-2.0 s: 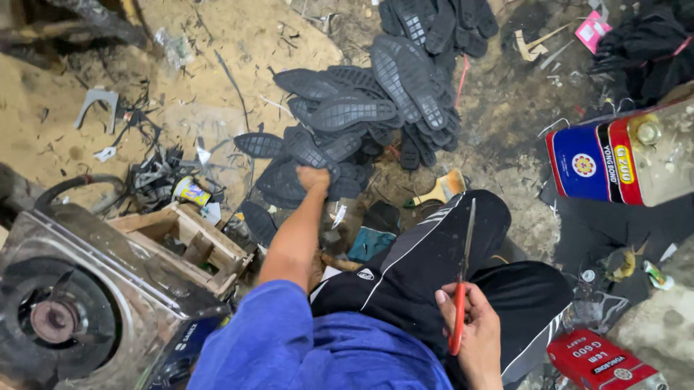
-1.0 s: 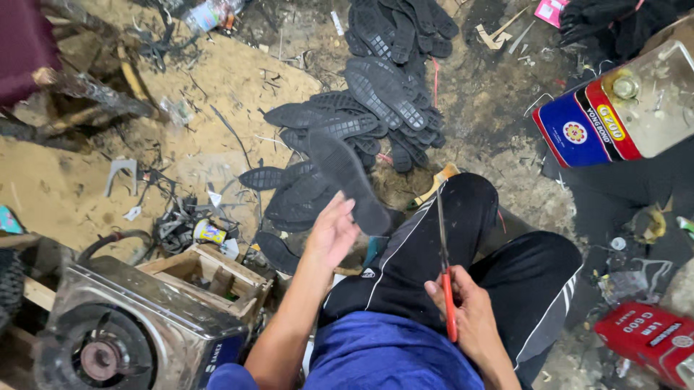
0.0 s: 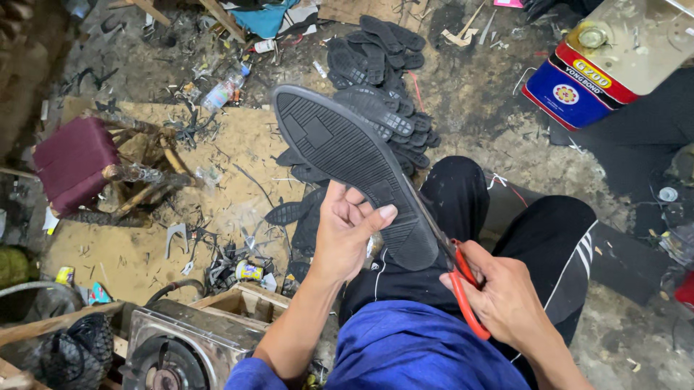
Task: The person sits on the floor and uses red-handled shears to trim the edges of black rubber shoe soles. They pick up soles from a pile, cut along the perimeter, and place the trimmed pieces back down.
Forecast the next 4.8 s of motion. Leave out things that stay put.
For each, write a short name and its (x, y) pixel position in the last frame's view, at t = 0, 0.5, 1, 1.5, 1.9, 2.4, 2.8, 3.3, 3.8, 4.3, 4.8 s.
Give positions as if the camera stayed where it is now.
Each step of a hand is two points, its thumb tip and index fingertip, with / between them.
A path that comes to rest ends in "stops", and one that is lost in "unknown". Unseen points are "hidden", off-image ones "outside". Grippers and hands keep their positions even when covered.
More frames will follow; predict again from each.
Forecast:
red-handled shears: (452, 256) (451, 244) (445, 249) (435, 240) (437, 241) (441, 234) (438, 241) (422, 235) (428, 242) (432, 241) (441, 249)
black rubber shoe sole: (354, 168) (375, 182) (369, 191) (373, 197) (372, 203) (375, 205) (365, 202) (371, 210) (367, 211) (367, 221) (353, 227)
left hand: (388, 212)/(369, 166) (405, 228)/(389, 171) (370, 197)/(349, 154) (379, 209)/(358, 168) (375, 213)/(359, 173) (372, 209)/(361, 171) (343, 182)/(347, 165) (357, 197)/(351, 175) (356, 201)/(352, 179) (367, 214)/(367, 191) (359, 227)/(369, 207)
right hand: (441, 277)/(466, 269) (445, 261)/(456, 237) (436, 271)/(449, 239) (413, 277)/(441, 228) (409, 274)/(445, 244) (413, 271)/(430, 248) (411, 262)/(425, 254) (405, 276)/(433, 223) (410, 280)/(438, 244) (410, 281)/(445, 243) (427, 294)/(451, 234)

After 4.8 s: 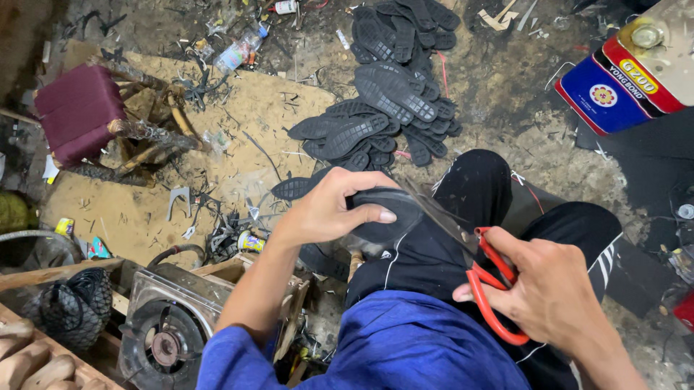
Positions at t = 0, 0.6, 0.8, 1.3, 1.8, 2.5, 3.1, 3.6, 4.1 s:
red-handled shears: (471, 249) (459, 254) (476, 240) (468, 235) (436, 217) (428, 218) (434, 229) (445, 237) (446, 249)
black rubber shoe sole: (382, 217) (362, 219) (357, 192) (378, 171) (368, 158) (367, 161) (353, 150) (359, 146) (356, 154)
left hand: (388, 217)/(401, 198) (364, 232)/(369, 215) (369, 182)/(361, 172) (386, 182)/(391, 154) (379, 169)/(386, 157) (380, 177)/(390, 159) (370, 177)/(374, 151) (392, 190)/(373, 145) (378, 178)/(374, 148)
right hand: (451, 294)/(482, 234) (453, 294)/(478, 264) (464, 271)/(487, 258) (455, 254)/(462, 255) (410, 252)/(453, 207) (399, 250)/(445, 206) (407, 267)/(444, 231) (419, 266)/(454, 241) (423, 278)/(450, 252)

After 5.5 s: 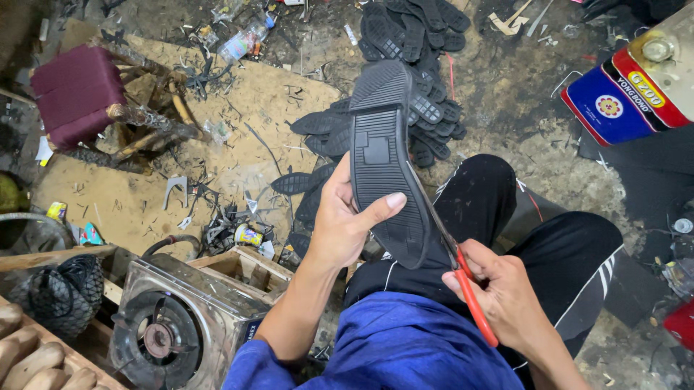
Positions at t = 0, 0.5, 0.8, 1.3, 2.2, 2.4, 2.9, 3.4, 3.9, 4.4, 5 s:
red-handled shears: (453, 255) (454, 251) (455, 250) (463, 245) (457, 239) (448, 265) (458, 231) (459, 243) (475, 228) (450, 226) (436, 212)
black rubber shoe sole: (385, 165) (396, 196) (400, 202) (420, 226) (380, 189) (383, 205) (398, 207) (385, 203) (354, 162) (314, 154) (344, 154)
left hand: (399, 199)/(391, 154) (400, 196)/(390, 150) (392, 192)/(387, 154) (403, 202)/(391, 146) (360, 166)/(371, 153) (369, 177)/(377, 159) (393, 206)/(400, 186) (371, 200)/(385, 180) (330, 133)/(317, 116) (361, 175)/(353, 147) (378, 188)/(361, 167)
right hand: (444, 274)/(474, 278) (441, 268)/(464, 271) (445, 269)/(471, 271) (439, 258)/(464, 256) (449, 279)/(448, 276) (437, 296)/(444, 266) (432, 273)/(473, 221) (436, 286)/(477, 235) (460, 253)/(482, 245) (431, 262)/(460, 228) (407, 251)/(453, 202)

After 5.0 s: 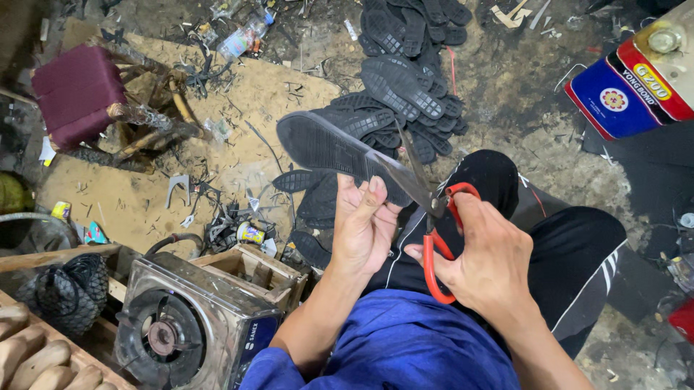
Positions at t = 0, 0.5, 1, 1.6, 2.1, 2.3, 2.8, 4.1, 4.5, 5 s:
red-handled shears: (436, 209) (444, 228) (466, 221) (457, 243) (451, 246) (463, 239) (462, 234) (487, 226) (479, 224) (495, 234)
black rubber shoe sole: (343, 152) (325, 119) (354, 144) (339, 138) (350, 153) (357, 153) (368, 158) (303, 227) (303, 256) (298, 244)
left hand: (378, 185)/(360, 164) (375, 181)/(357, 129) (353, 159)/(355, 131) (368, 171)/(355, 139) (381, 188)/(368, 152) (383, 186)/(379, 153) (383, 182)/(376, 144) (308, 208)/(287, 207) (344, 237)/(332, 235) (355, 168)/(351, 159)
right hand: (407, 249)/(453, 200) (413, 268)/(459, 228) (447, 251)/(471, 243) (447, 267)/(466, 253) (440, 272)/(461, 257) (448, 263)/(467, 259) (449, 259)/(463, 256) (475, 243)/(476, 250) (471, 238)/(471, 247) (487, 245)/(482, 256)

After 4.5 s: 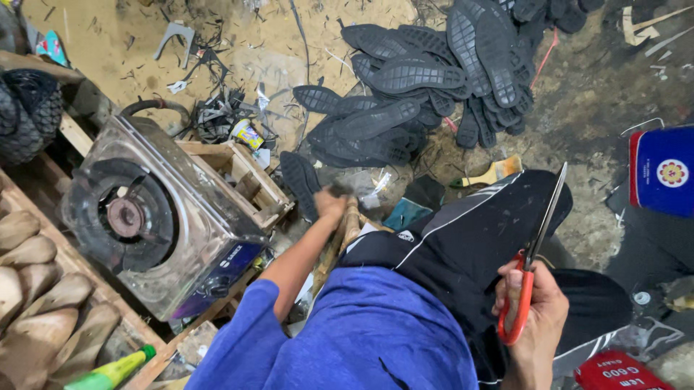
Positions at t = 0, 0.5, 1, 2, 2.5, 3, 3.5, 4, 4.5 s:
red-handled shears: (527, 258) (527, 268) (522, 265) (510, 306) (513, 324) (514, 328) (509, 326) (515, 337) (516, 338)
black rubber shoe sole: (375, 119) (383, 112) (387, 136) (527, 233) (535, 241) (526, 235) (520, 237) (496, 236) (509, 260)
left hand: (353, 185)/(339, 177) (397, 118)/(397, 106) (402, 129)/(387, 96) (548, 218)/(566, 189) (551, 252)/(588, 197) (541, 246)/(576, 195) (534, 249)/(568, 195) (515, 229)/(540, 182) (519, 243)/(541, 213)
right hand: (512, 268)/(502, 273) (514, 275)/(500, 280) (506, 270)/(496, 274) (498, 316)/(492, 312) (501, 342)/(496, 329) (503, 345)/(493, 337) (496, 341)/(491, 339) (525, 373)/(486, 345) (498, 330)/(485, 324)

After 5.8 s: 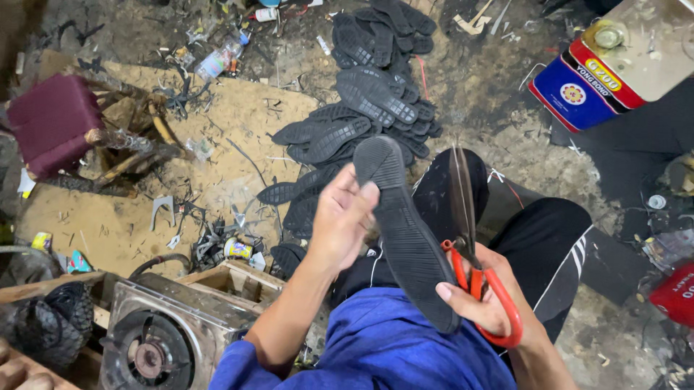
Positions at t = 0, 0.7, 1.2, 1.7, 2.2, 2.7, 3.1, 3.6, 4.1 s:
red-handled shears: (472, 258) (439, 247) (431, 221) (438, 227) (448, 241) (455, 233) (466, 224) (430, 217) (428, 227)
black rubber shoe sole: (404, 233) (393, 239) (386, 200) (371, 206) (357, 199) (346, 200) (312, 106) (322, 153) (303, 137)
left hand: (380, 192)/(382, 160) (359, 192)/(359, 163) (382, 210)/(381, 184) (365, 206)/(372, 176) (346, 205)/(365, 177) (343, 199)/(350, 176) (335, 169)/(324, 136) (356, 178)/(348, 152) (353, 177)/(331, 142)
right hand: (441, 287)/(453, 270) (432, 269)/(447, 236) (414, 255)/(445, 210) (419, 264)/(460, 236) (438, 281)/(461, 235) (448, 270)/(471, 233) (454, 251)/(462, 241) (410, 251)/(446, 216) (408, 260)/(440, 222)

